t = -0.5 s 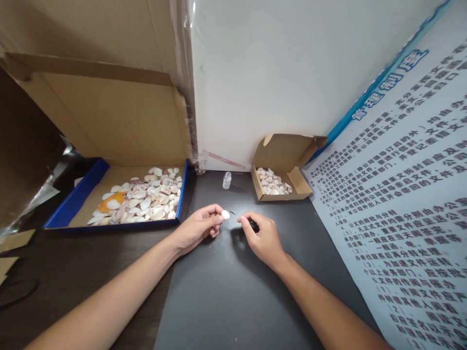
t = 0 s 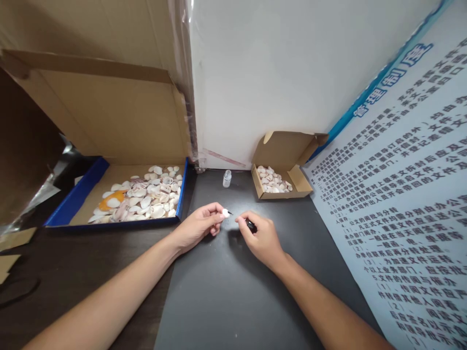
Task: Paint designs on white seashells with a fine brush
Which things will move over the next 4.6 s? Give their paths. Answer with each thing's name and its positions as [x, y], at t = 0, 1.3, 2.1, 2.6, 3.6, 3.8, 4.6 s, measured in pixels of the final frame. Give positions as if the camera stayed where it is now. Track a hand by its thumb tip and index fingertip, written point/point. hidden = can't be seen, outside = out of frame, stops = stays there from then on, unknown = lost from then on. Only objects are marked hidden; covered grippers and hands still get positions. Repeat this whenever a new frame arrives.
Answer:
small white seashell: [225, 213] [225, 213] [225, 214] [224, 213] [220, 206] stops
fine brush with black handle: [243, 221] [241, 222] [241, 224] [241, 224] [235, 209] stops
left hand: [229, 215]/[223, 218] [229, 216]/[225, 218] [229, 215]/[225, 217] [229, 216]/[224, 218] [225, 208]/[219, 208] stops
right hand: [240, 219]/[237, 226] [240, 220]/[237, 223] [239, 220]/[238, 228] [238, 221]/[238, 229] [232, 207]/[231, 214] stops

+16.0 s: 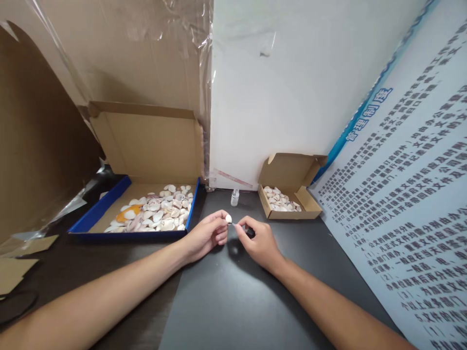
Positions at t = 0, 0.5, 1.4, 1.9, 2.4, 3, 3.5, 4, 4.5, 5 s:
right hand: [238, 226]/[239, 233] [240, 224]/[241, 230] [242, 226]/[241, 228] [246, 230]/[241, 227] [245, 230]/[240, 228] [244, 227]/[241, 226] [243, 226]/[241, 225] [243, 226]/[237, 224] [240, 231]/[236, 234] [245, 232]/[237, 232]

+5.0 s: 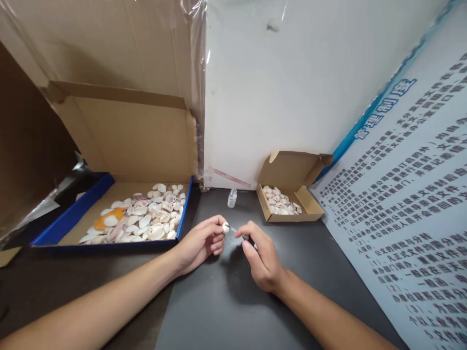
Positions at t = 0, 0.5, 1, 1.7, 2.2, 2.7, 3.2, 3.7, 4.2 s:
fine brush with black handle: [241, 234] [240, 236] [238, 237] [242, 234] [241, 237] [241, 238] [241, 239] [241, 241] [240, 247]
right hand: [244, 240]/[235, 240] [239, 237]/[236, 245] [240, 241]/[236, 250] [240, 240]/[236, 249] [244, 250]/[240, 255] [241, 248]/[239, 255] stops

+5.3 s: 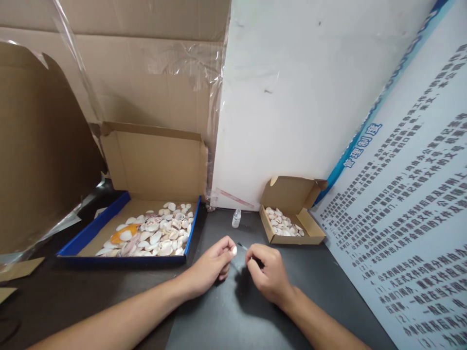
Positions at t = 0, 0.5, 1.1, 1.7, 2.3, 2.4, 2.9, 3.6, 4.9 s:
fine brush with black handle: [251, 254] [249, 254] [242, 260] [243, 256] [242, 256] [246, 255] [249, 255] [250, 255] [246, 262]
right hand: [250, 263]/[248, 274] [247, 263]/[244, 272] [244, 268]/[240, 275] [244, 267]/[238, 267] [244, 267]/[239, 270] [245, 266]/[240, 270] [248, 264]/[245, 271] [250, 265]/[246, 273] [249, 267]/[247, 277]

